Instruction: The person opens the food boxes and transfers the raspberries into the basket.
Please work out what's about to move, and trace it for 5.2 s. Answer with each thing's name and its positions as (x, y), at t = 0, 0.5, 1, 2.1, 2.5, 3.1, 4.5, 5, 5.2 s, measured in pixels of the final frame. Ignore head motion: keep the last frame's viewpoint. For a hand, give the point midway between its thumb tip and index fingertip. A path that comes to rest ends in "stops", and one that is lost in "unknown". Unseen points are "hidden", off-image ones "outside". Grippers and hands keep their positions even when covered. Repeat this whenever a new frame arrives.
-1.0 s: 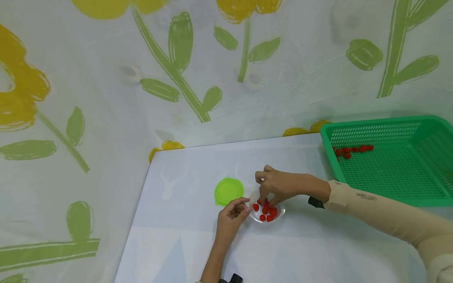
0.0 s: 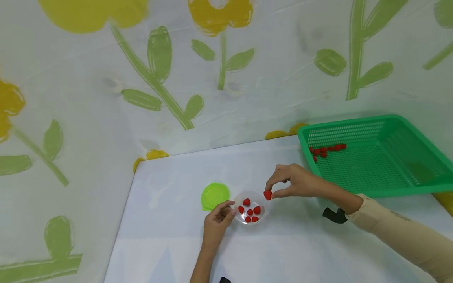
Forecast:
red raspberry: (268, 195) (293, 171) (320, 151) (331, 140) (330, 148) (331, 153) stops
right hand: (268, 196) (296, 173) (323, 151) (333, 141) (331, 149) (333, 153) (270, 188) (250, 204) (249, 207)

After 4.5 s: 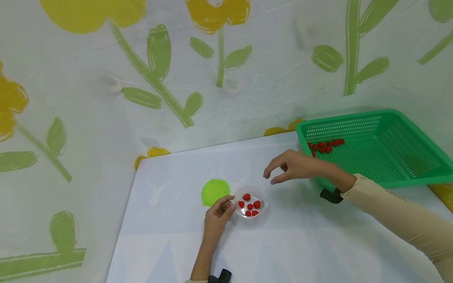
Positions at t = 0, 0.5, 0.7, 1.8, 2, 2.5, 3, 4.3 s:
red raspberry: (246, 197) (246, 197) (246, 197) (246, 200) (245, 200) (246, 197) (262, 190) (320, 147)
right hand: (268, 183) (250, 199) (249, 202) (245, 203) (245, 202) (246, 199) (263, 192) (324, 147)

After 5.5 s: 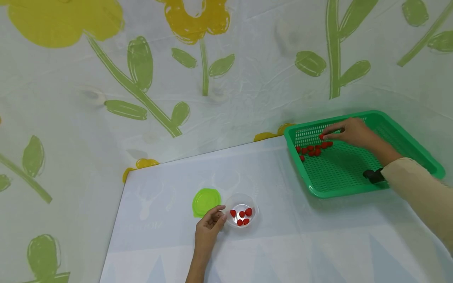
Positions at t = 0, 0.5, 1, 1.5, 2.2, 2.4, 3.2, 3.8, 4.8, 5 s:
red raspberry: (322, 137) (323, 146) (323, 150) stops
right hand: (323, 136) (323, 147) (324, 150) (318, 141) (287, 161) (281, 165) (261, 186) (249, 205) (242, 213) (241, 214)

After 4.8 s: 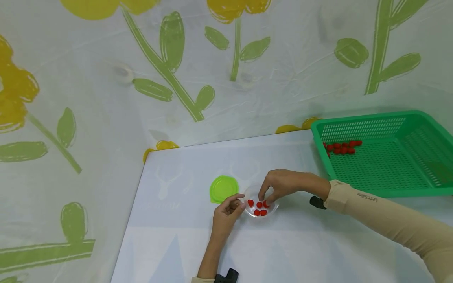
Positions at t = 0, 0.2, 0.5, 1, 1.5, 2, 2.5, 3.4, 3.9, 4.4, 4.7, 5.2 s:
red raspberry: (266, 204) (266, 204) (266, 205) (262, 201) (263, 197) (283, 181) (314, 162) (355, 140) (359, 142) (362, 146) (361, 151) (361, 152)
right hand: (262, 205) (262, 206) (263, 208) (260, 205) (263, 199) (284, 182) (317, 162) (354, 139) (358, 139) (357, 147) (358, 151) (353, 141)

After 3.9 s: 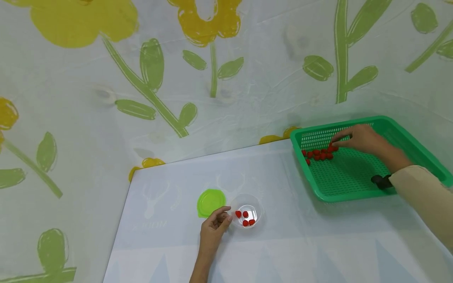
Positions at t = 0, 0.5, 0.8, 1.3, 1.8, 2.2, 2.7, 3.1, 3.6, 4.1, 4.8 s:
red raspberry: (332, 147) (335, 150) (335, 155) stops
small red raspberry: (245, 214) (245, 214) (245, 214) (245, 214) (245, 214) (245, 214) (245, 214) (245, 214) (243, 213) (240, 206) (257, 192)
right hand: (333, 144) (333, 151) (335, 155) (328, 146) (304, 156) (274, 181) (251, 207) (245, 216) (241, 216) (240, 210) (257, 194)

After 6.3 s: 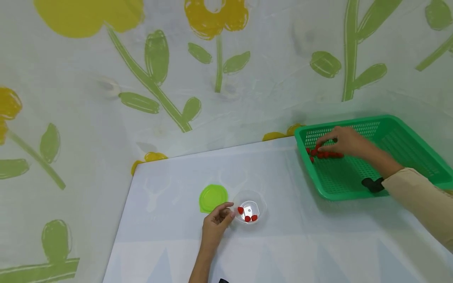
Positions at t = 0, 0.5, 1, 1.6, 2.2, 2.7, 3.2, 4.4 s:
small red raspberry: (316, 151) (314, 155) (316, 160) stops
right hand: (317, 149) (315, 157) (314, 159) (311, 150) (279, 169) (259, 194) (249, 203) (240, 210)

